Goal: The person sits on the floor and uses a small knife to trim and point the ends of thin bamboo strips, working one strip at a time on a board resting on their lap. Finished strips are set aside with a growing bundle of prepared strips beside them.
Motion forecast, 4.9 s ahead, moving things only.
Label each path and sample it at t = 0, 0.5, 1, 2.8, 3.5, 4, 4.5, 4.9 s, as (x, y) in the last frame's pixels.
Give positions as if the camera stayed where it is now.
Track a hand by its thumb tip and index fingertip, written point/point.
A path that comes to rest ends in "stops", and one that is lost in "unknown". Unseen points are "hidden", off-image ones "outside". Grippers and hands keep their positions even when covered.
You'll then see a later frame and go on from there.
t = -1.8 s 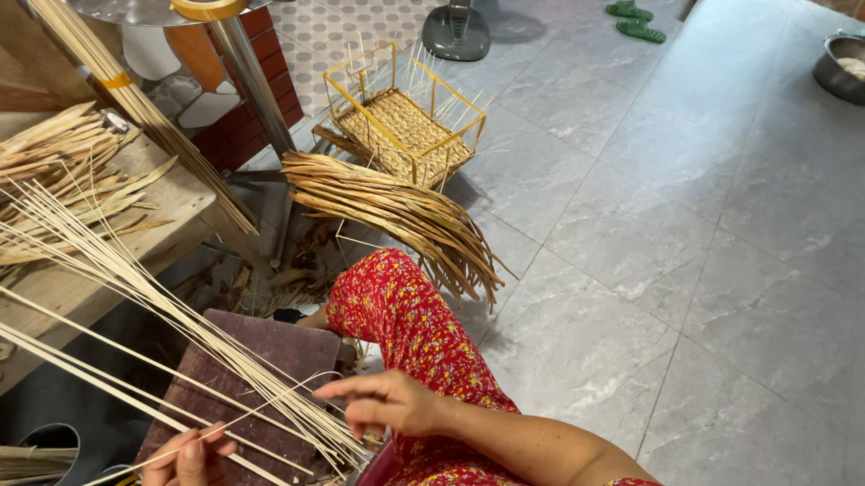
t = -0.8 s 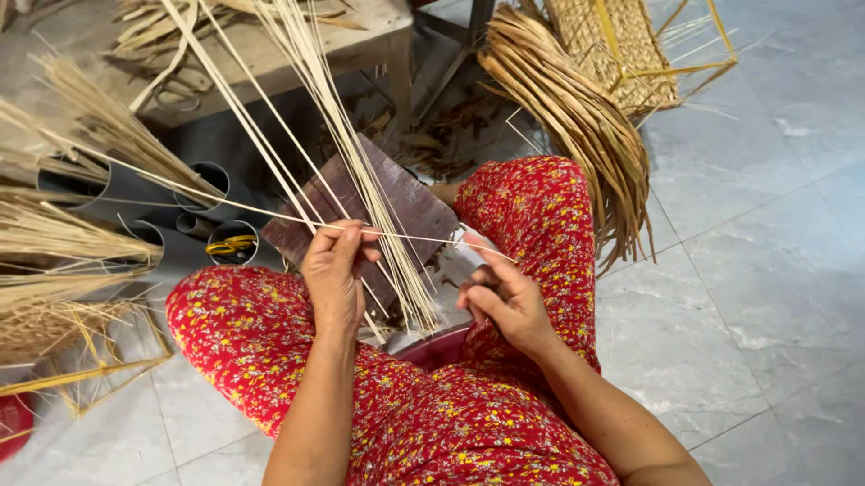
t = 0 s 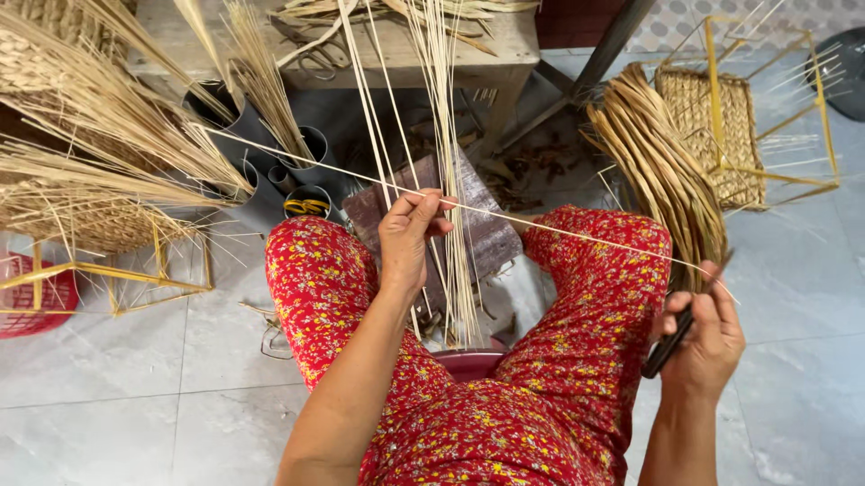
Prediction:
small black-handled knife: (684, 321) (678, 335) (745, 345) hidden (630, 204) (627, 209) (611, 213) (595, 231)
long thin bamboo strip: (453, 205) (448, 207) (468, 217) (536, 175) hidden hidden hidden hidden
left hand: (430, 198)/(437, 198) (416, 196)/(426, 194) (377, 189)/(384, 186) (461, 184)/(442, 144) outside (115, 42)/(94, 36) (346, 66)/(344, 48) (416, 163)/(401, 166)
right hand: (703, 295)/(706, 271) (714, 297)/(709, 274) (787, 324)/(788, 300) unknown

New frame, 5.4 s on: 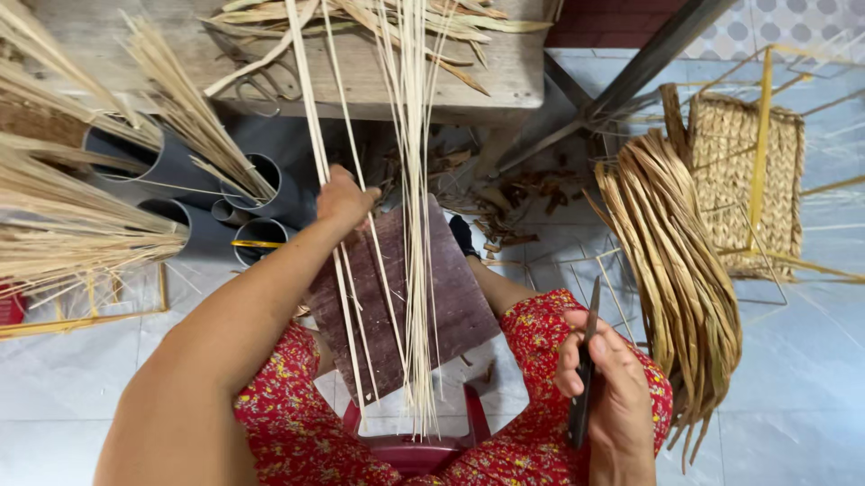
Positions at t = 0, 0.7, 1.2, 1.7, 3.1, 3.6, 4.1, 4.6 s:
small black-handled knife: (585, 364) (554, 350) (549, 341) (545, 338) outside outside outside outside
thicker bamboo strip: (362, 189) (362, 189) (350, 169) (314, 150) hidden outside outside outside
left hand: (375, 189)/(353, 184) (420, 219)/(405, 220) (367, 184)/(358, 182) (344, 120)/(345, 111) unknown
right hand: (599, 340)/(572, 317) (559, 321)/(539, 302) (551, 305)/(534, 288) (529, 305)/(517, 284) outside outside outside outside

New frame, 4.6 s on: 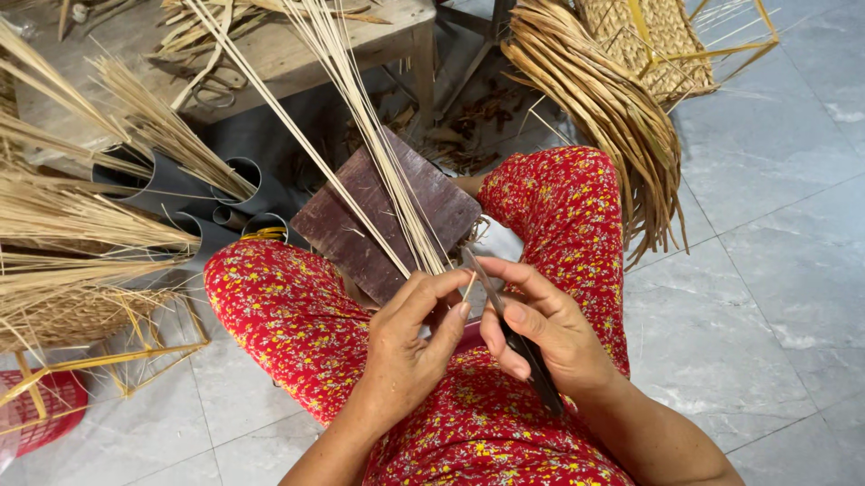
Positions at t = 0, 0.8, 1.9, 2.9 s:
small black-handled knife: (511, 331) (515, 339) (518, 352) (511, 345)
right hand: (514, 305)/(482, 265) (523, 316)/(488, 274) (528, 329)/(498, 288) (523, 317)/(498, 287)

